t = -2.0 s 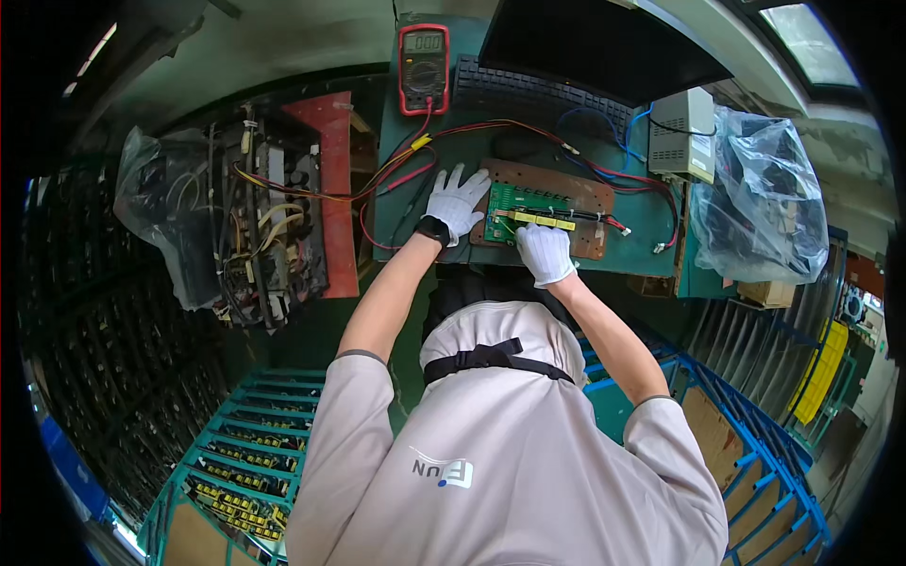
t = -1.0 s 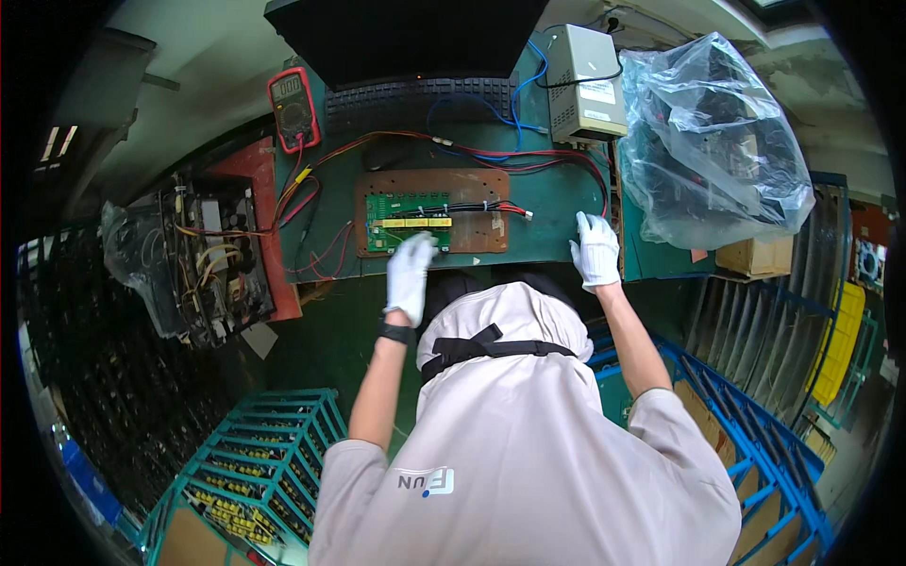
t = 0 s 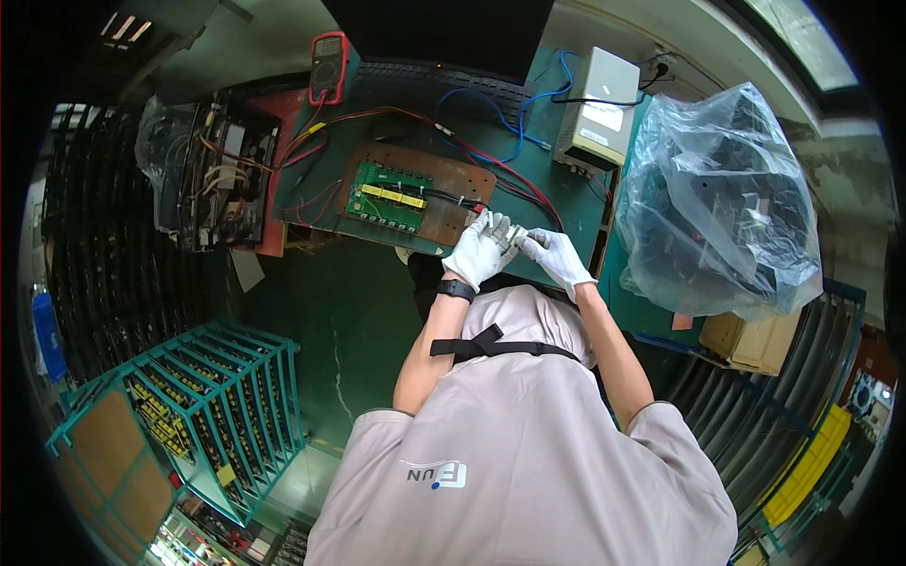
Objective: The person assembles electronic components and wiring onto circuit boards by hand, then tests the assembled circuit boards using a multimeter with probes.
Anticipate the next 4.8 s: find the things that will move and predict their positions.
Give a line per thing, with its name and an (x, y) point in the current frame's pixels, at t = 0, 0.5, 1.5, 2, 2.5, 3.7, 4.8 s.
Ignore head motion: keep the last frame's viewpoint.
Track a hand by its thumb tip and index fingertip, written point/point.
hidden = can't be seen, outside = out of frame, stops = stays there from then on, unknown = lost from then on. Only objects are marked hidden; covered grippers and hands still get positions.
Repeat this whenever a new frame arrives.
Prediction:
red and black test cable with white connector: (518, 235) (499, 229) (498, 233) (500, 234) (500, 239) stops
left hand: (479, 213)/(492, 214) (482, 215)/(486, 225) (482, 219)/(492, 222) (489, 217)/(501, 223) (485, 223)/(495, 219) (214, 228)/(203, 233) (183, 236)/(184, 222)
right hand: (519, 240)/(524, 245) (504, 232)/(512, 240) (503, 231)/(509, 243) (504, 230)/(508, 247) (498, 237)/(501, 247) (543, 230)/(540, 229) (417, 325)/(415, 332)

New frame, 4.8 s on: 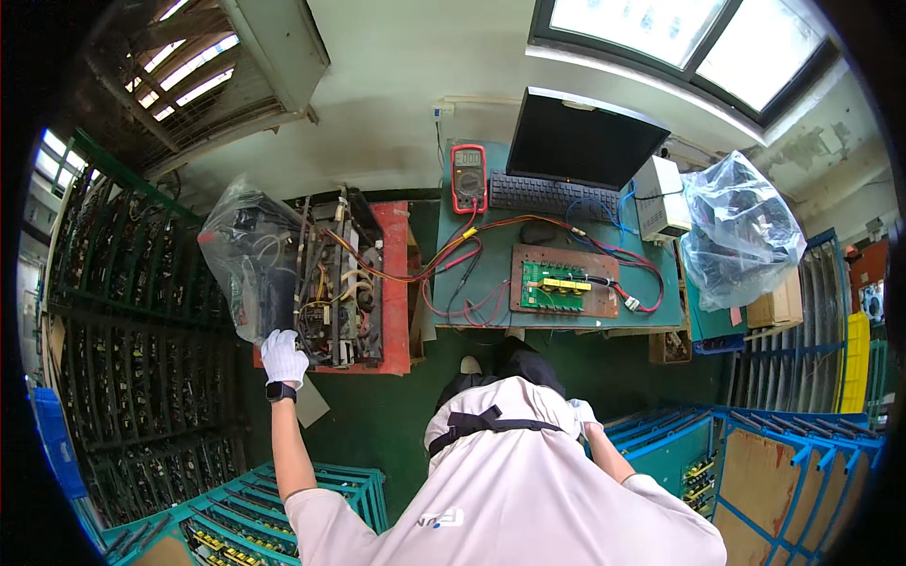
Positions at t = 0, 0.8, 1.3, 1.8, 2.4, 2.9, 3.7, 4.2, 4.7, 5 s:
left hand: (294, 351)/(294, 335) (292, 348)/(291, 336) (286, 341)/(287, 335) (287, 344)/(288, 335) (286, 347)/(289, 333) (288, 347)/(289, 334) (289, 349)/(288, 337) (289, 349)/(290, 338) (542, 359)/(541, 352) (608, 292)/(615, 297)
right hand: (562, 403)/(559, 410) (553, 413)/(551, 415) (582, 302)/(582, 295) (581, 306)/(582, 291) (584, 307)/(586, 296) (582, 307)/(584, 298) (583, 307)/(585, 296) (604, 352)/(603, 344) (626, 312)/(632, 314) (634, 301)/(628, 307)

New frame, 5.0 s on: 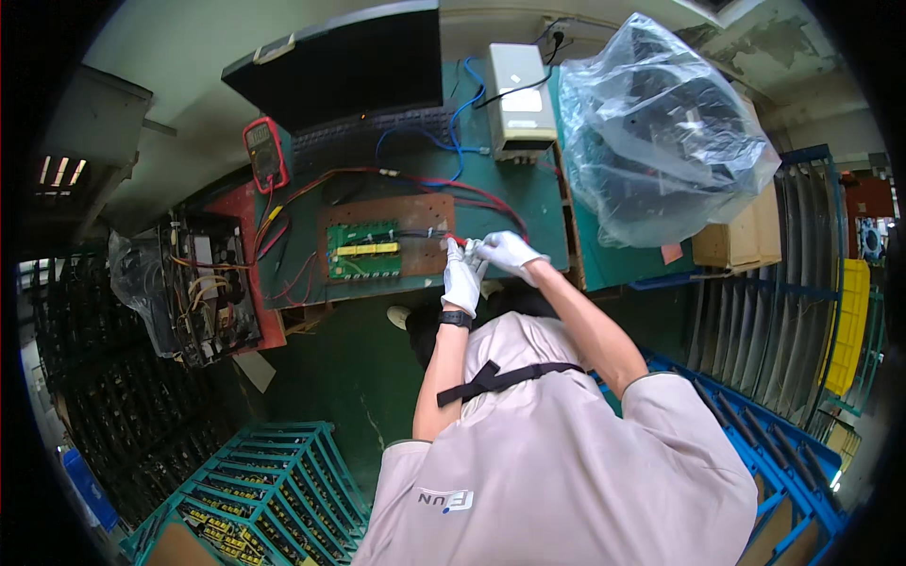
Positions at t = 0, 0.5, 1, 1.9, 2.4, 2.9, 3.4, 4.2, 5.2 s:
green circuit board with yellow transformers: (365, 249) (365, 249) (365, 249) (358, 250) (369, 221) (292, 444) (319, 564) outside outside
left hand: (446, 239)/(470, 237) (451, 246)/(458, 241) (452, 246)/(462, 242) (390, 328)/(420, 309) (395, 448)/(395, 428) (360, 478)/(352, 463) (349, 551)/(347, 557) outside outside
right hand: (476, 248)/(478, 253) (464, 252)/(465, 255) (466, 258)/(464, 260) (381, 249)/(374, 218) (383, 223)/(383, 204) (297, 436)/(280, 432) (313, 556)/(304, 559) outside outside

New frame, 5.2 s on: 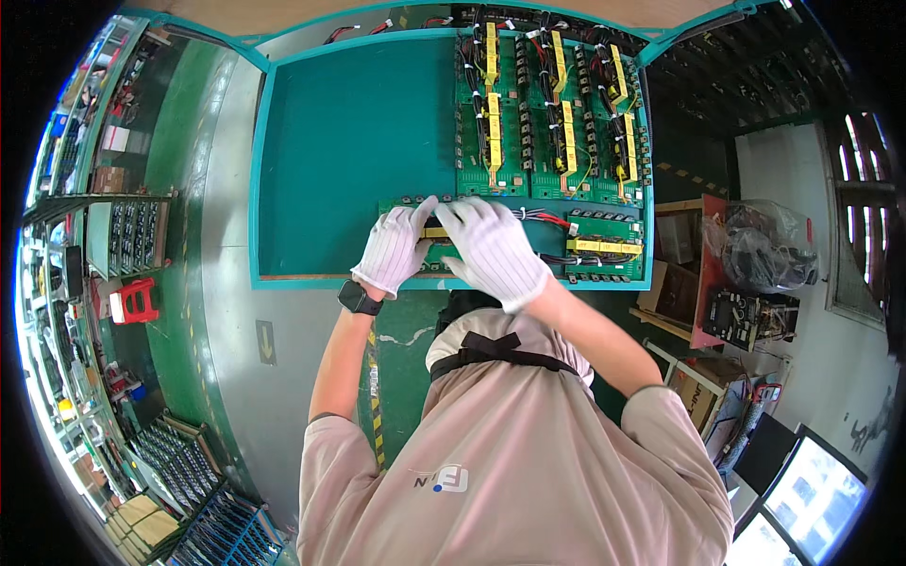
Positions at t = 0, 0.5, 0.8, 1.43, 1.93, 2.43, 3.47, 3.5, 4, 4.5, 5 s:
green circuit board with yellow transformers: (439, 235) (436, 233) (442, 236) (465, 238) (514, 238) (528, 240) (521, 244) (522, 244) stops
red and black board wire bundle with white plug: (516, 245) (508, 247) (511, 260) (507, 260) (509, 261) (505, 264) (513, 264) (513, 264) (513, 264) (513, 264) (501, 262)
left hand: (424, 241)/(432, 198) (444, 242)/(442, 207) (448, 246)/(449, 212) (465, 250)/(463, 213) (514, 251)/(524, 214) (529, 253)/(534, 217) (480, 250)/(465, 229) (483, 248)/(471, 223) (487, 248)/(500, 226) (461, 255)/(459, 244) (450, 254)/(459, 234)
right hand: (452, 256)/(454, 215) (518, 263)/(521, 251) (529, 276)/(524, 261) (528, 277)/(520, 258) (529, 278)/(520, 252) (527, 282)/(520, 263) (524, 235)/(524, 229) (523, 235)/(523, 229) (528, 239)/(525, 230) (633, 235)/(626, 225) (515, 292)/(511, 270)

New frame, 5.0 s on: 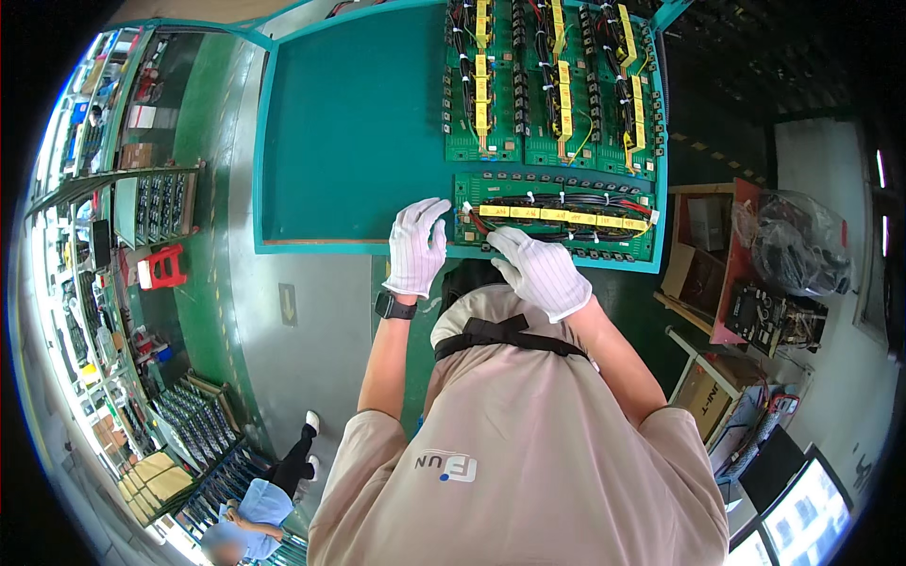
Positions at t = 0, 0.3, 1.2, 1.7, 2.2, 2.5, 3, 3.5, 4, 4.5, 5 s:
red and black board wire bundle with white plug: (487, 231) (491, 230) (518, 226) (482, 220) (486, 226) (486, 224) (488, 224) stops
left hand: (438, 222)/(447, 202) (457, 221)/(471, 197) (493, 215)/(498, 205) (465, 215)/(471, 201) (471, 220)/(474, 210) (471, 218)/(474, 206) (477, 222)/(479, 203) (481, 225)/(486, 202) (480, 211)/(475, 197) (485, 262)/(492, 258) (603, 395)/(603, 385)
right hand: (501, 263)/(498, 239) (507, 259)/(503, 246) (523, 250)/(523, 246) (518, 256)/(525, 252) (504, 242)/(507, 242) (503, 236)/(498, 241) (507, 237)/(503, 235) (509, 237)/(516, 236) (526, 265)/(534, 257) (536, 325)/(544, 315) (589, 440)/(602, 441)

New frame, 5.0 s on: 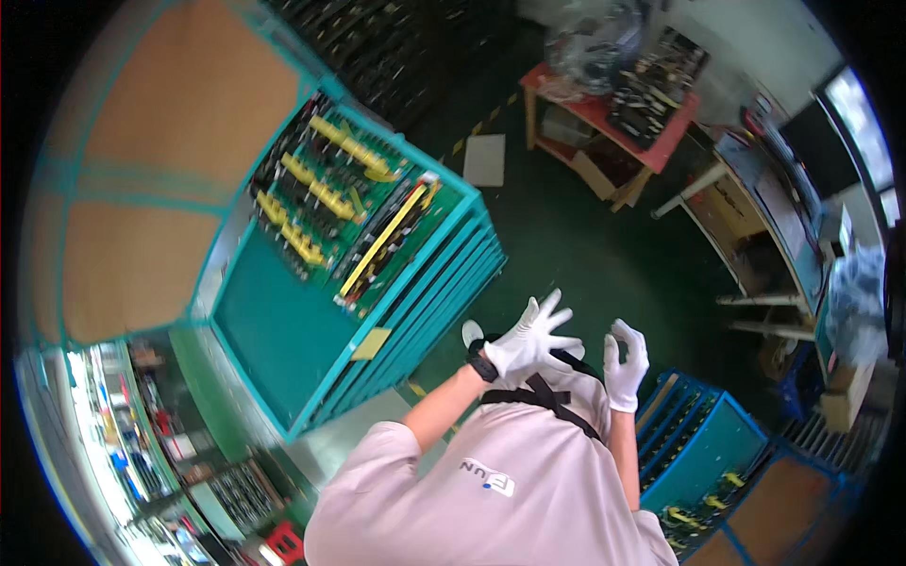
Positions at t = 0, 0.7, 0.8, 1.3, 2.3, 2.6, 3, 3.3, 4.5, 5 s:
green circuit board with yellow transformers: hidden (737, 468) (737, 468) (737, 468) (719, 470) (735, 454) (803, 363) (824, 271) (771, 194) (766, 189)
left hand: (531, 297)/(562, 295) (752, 301)/(731, 333) (759, 298)/(741, 322) (777, 294)/(771, 293) (735, 296)/(741, 303) (753, 323)/(754, 329) (801, 353)/(791, 355) (817, 250)/(817, 268) (735, 179)/(746, 169) (734, 180)/(745, 168)
right hand: (606, 340)/(615, 327) (747, 364)/(742, 376) (745, 376)/(733, 392) (711, 419)/(689, 414) (722, 472)/(716, 483) (733, 455)/(728, 465) (796, 362)/(794, 365) (839, 291)/(847, 284) (775, 211)/(781, 207) (770, 206)/(776, 202)

